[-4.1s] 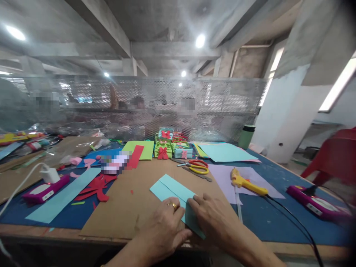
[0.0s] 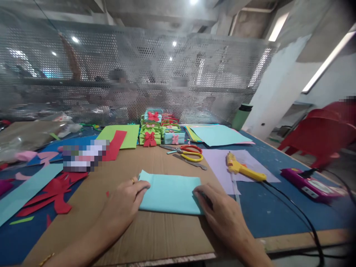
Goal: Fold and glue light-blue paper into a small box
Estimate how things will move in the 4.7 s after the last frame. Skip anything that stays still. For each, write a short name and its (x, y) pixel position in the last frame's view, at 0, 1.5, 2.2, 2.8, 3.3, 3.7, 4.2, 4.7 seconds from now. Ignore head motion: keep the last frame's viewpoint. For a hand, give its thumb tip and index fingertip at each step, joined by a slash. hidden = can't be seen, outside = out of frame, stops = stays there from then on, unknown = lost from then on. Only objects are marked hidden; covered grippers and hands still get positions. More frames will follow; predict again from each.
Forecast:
left hand: (144, 188)/(150, 189) (144, 189)/(149, 185) (143, 190)/(148, 185) (142, 188)/(147, 182) stops

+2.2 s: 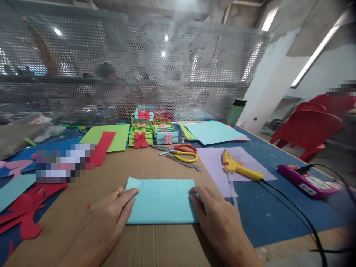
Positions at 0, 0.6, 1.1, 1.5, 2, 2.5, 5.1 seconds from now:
left hand: (130, 200)/(137, 191) (130, 197)/(137, 189) (131, 195)/(137, 187) (130, 196)/(137, 189) (130, 197)/(137, 187) (128, 195)/(137, 187) (142, 199)/(158, 189)
right hand: (196, 196)/(191, 195) (194, 194)/(191, 194) (195, 195)/(192, 195) (194, 195)/(191, 194) (195, 195)/(192, 193) (195, 195)/(193, 193) (178, 245)/(172, 227)

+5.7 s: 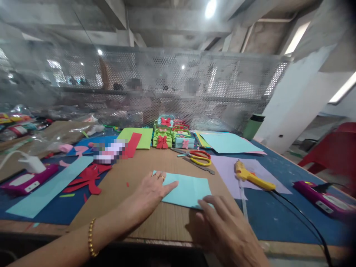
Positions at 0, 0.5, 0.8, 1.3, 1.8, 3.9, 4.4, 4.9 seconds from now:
left hand: (163, 185)/(177, 182) (166, 192)/(178, 185) (174, 197)/(173, 197) (179, 202)/(172, 201) (177, 202)/(173, 200) (174, 206)/(181, 202) (173, 205)/(175, 204) (181, 236)/(179, 204)
right hand: (201, 213)/(197, 208) (185, 220)/(180, 200) (183, 227)/(180, 199) (186, 227)/(183, 202) (187, 224)/(184, 205) unknown

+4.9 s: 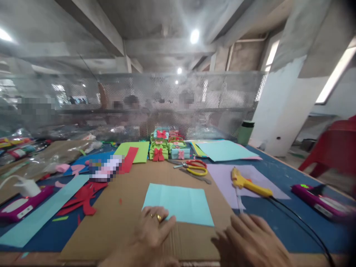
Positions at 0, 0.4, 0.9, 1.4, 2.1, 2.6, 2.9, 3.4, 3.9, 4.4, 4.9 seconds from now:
creased light-blue paper sheet: (177, 203) (176, 202) (176, 201) (178, 201) (170, 217) (168, 216) (168, 218) (171, 217) (169, 216) (171, 215) (173, 216)
left hand: (178, 257)/(174, 219) outside/(176, 220) (162, 264)/(149, 218) (166, 221)/(160, 196) (174, 229)/(173, 233) (175, 227)/(172, 231) (174, 227)/(171, 233) (174, 227)/(171, 233) (176, 228)/(174, 232) (187, 232)/(185, 240) (178, 233)/(176, 243)
right hand: (219, 231)/(225, 241) (177, 253)/(174, 220) (176, 256)/(175, 220) (176, 256)/(173, 220) (198, 217)/(197, 228) (190, 236)/(203, 243) (209, 239)/(220, 248) (224, 237)/(233, 248) (200, 234)/(199, 238) (200, 231)/(200, 233) (201, 230)/(201, 234)

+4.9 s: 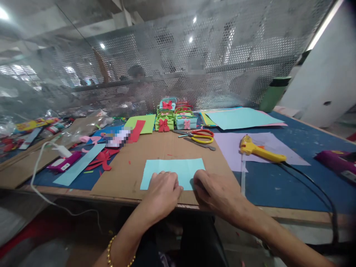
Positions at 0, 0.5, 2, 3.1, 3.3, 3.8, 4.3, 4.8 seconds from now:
left hand: (178, 185)/(175, 191) (158, 185)/(155, 192) (164, 209)/(166, 188) (190, 224)/(184, 183) (190, 222)/(184, 183) (187, 216)/(183, 182) (188, 217)/(182, 183) (151, 188)/(159, 186)
right hand: (199, 185)/(199, 188) (199, 183)/(199, 188) (199, 182)/(200, 189) (202, 165)/(200, 169) (182, 161)/(179, 160) (185, 162)/(181, 163) (200, 156)/(191, 155) (197, 195)/(192, 192)

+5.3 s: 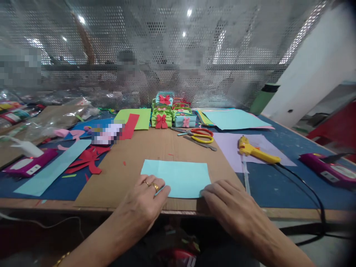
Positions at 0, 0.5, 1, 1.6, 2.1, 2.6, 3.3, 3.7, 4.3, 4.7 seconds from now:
left hand: (165, 193)/(169, 193) (170, 191)/(174, 198) (144, 190)/(150, 194) (148, 185)/(146, 192) (146, 185)/(149, 186) (152, 192)/(159, 192) (158, 203)/(179, 188) stops
right hand: (209, 199)/(201, 200) (206, 197)/(198, 196) (207, 195)/(202, 201) (201, 188)/(203, 193) (201, 188)/(203, 192) (201, 188)/(203, 190) (215, 190)/(209, 194) (216, 204)/(210, 202) (203, 212)/(201, 191) (199, 212)/(197, 193)

